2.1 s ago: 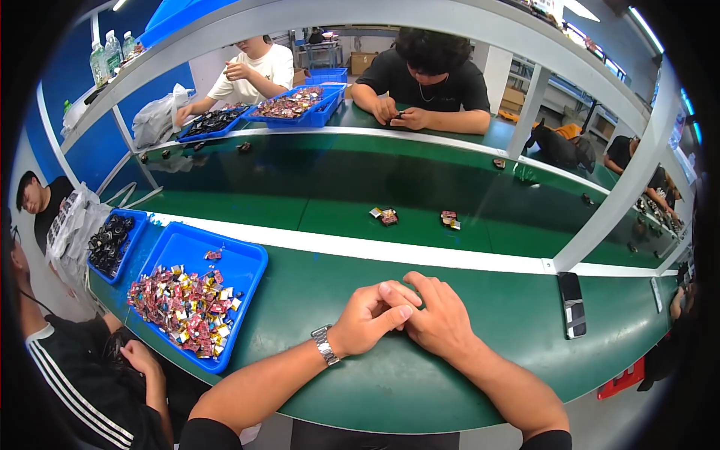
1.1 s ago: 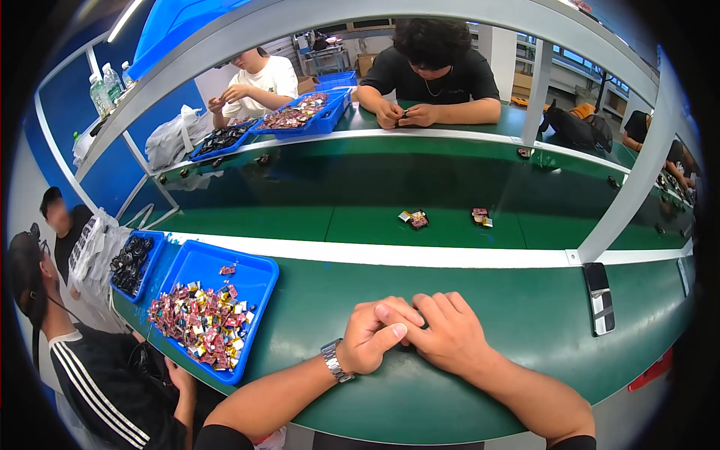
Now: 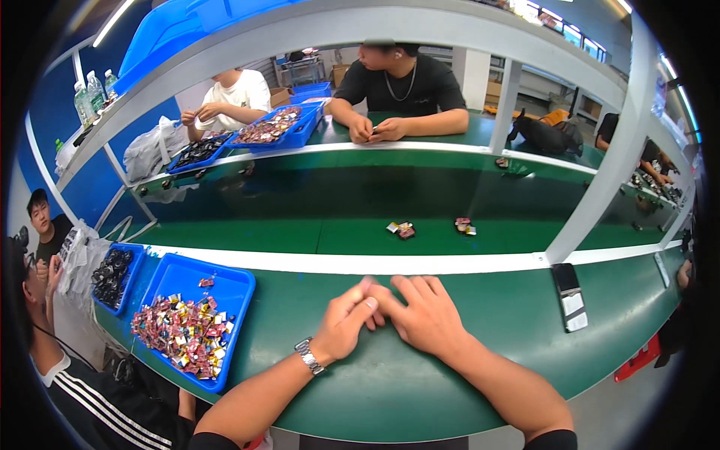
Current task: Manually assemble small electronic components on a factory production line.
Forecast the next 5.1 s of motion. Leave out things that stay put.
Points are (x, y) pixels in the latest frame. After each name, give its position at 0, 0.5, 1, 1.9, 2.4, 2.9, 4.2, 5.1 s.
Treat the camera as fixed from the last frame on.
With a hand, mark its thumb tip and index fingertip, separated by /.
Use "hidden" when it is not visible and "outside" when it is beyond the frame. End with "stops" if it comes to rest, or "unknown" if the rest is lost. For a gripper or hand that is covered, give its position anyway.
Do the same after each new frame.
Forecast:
small black casing with red circuit board and battery: (403, 229) (403, 229) (403, 229) (376, 330) (377, 314) (383, 314) (397, 308) (394, 304)
left hand: (372, 300)/(386, 295) (373, 298)/(367, 254) (375, 301)/(370, 257) (376, 287)/(394, 288) (376, 297)/(388, 285) (354, 296)/(361, 284) (373, 298)/(386, 287) (372, 299)/(382, 286)
right hand: (396, 309)/(374, 285) (416, 285)/(417, 240) (419, 279)/(426, 233) (400, 324)/(388, 273) (391, 307)/(386, 291) (378, 311)/(380, 308) (387, 313)/(386, 303) (383, 316)/(379, 304)

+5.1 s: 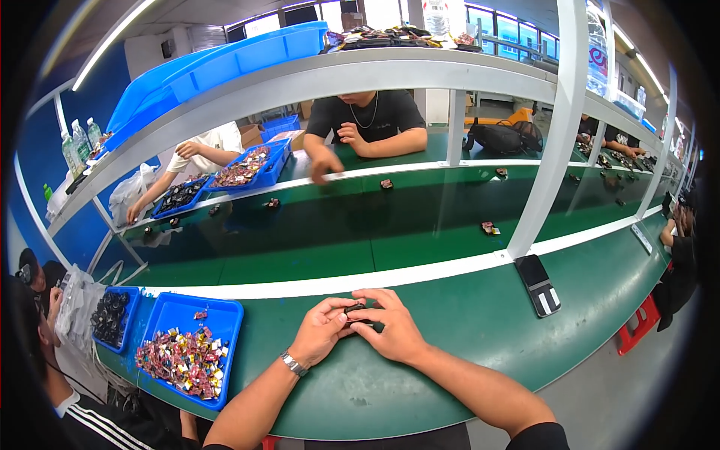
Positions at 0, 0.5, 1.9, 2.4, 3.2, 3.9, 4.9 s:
small black casing with red circuit board and battery: (356, 312) (356, 310) (365, 319) (391, 244) (432, 238) stops
left hand: (345, 313)/(353, 301) (346, 312)/(353, 300) (352, 313)/(355, 303) (345, 305)/(348, 296) (358, 343)/(367, 334) (363, 349)/(368, 339) (357, 321)/(356, 280)
right hand: (356, 326)/(351, 316) (358, 322)/(351, 310) (360, 313)/(359, 299) (390, 256)/(385, 229) (382, 337)/(351, 336) (375, 347)/(352, 346) (382, 314)/(381, 268)

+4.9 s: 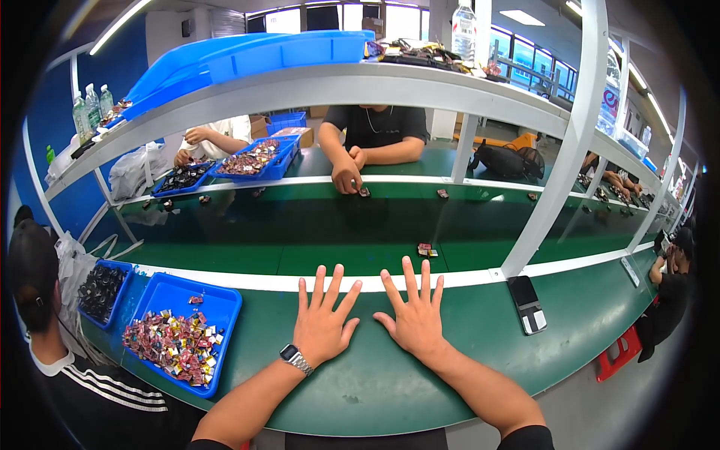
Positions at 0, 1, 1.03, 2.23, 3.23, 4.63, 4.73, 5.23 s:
left hand: (354, 322)/(359, 282) (354, 322)/(363, 287) (354, 322)/(363, 287) (350, 319)/(354, 290) (362, 325)/(364, 309) (350, 324)/(352, 312) (351, 324)/(353, 312) (358, 318)/(358, 302)
right hand: (379, 317)/(384, 273) (380, 317)/(384, 273) (380, 317)/(384, 273) (388, 316)/(372, 282) (398, 317)/(393, 291) (385, 315)/(381, 281) (386, 316)/(384, 282) (392, 315)/(385, 278)

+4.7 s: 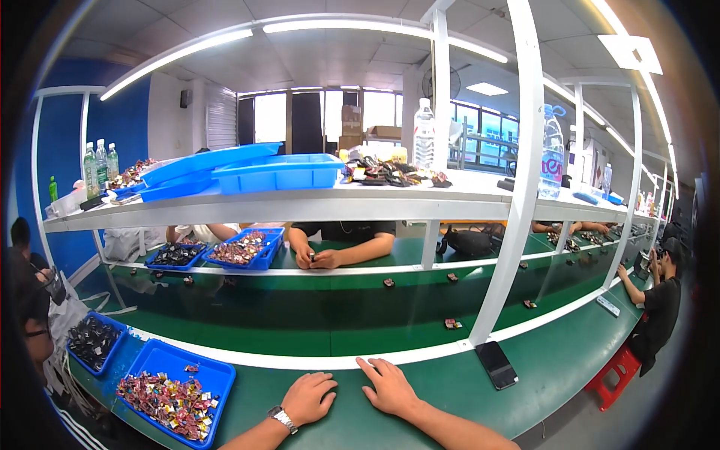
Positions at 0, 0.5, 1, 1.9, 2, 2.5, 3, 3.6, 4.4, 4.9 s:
left hand: (333, 396)/(335, 386) (339, 390)/(339, 376) (349, 397)/(346, 377) (349, 422)/(343, 422) (349, 424)/(343, 424) (346, 424)/(331, 425) (349, 426)/(329, 424) (349, 423)/(324, 421) (350, 415)/(326, 419) (321, 397)/(304, 406)
right hand: (365, 388)/(360, 359) (370, 386)/(361, 355) (365, 399)/(340, 383) (351, 416)/(337, 412) (352, 418)/(338, 413) (353, 419)/(344, 422) (353, 422)/(355, 425) (353, 423)/(358, 426) (357, 424)/(350, 423) (337, 413)/(328, 405)

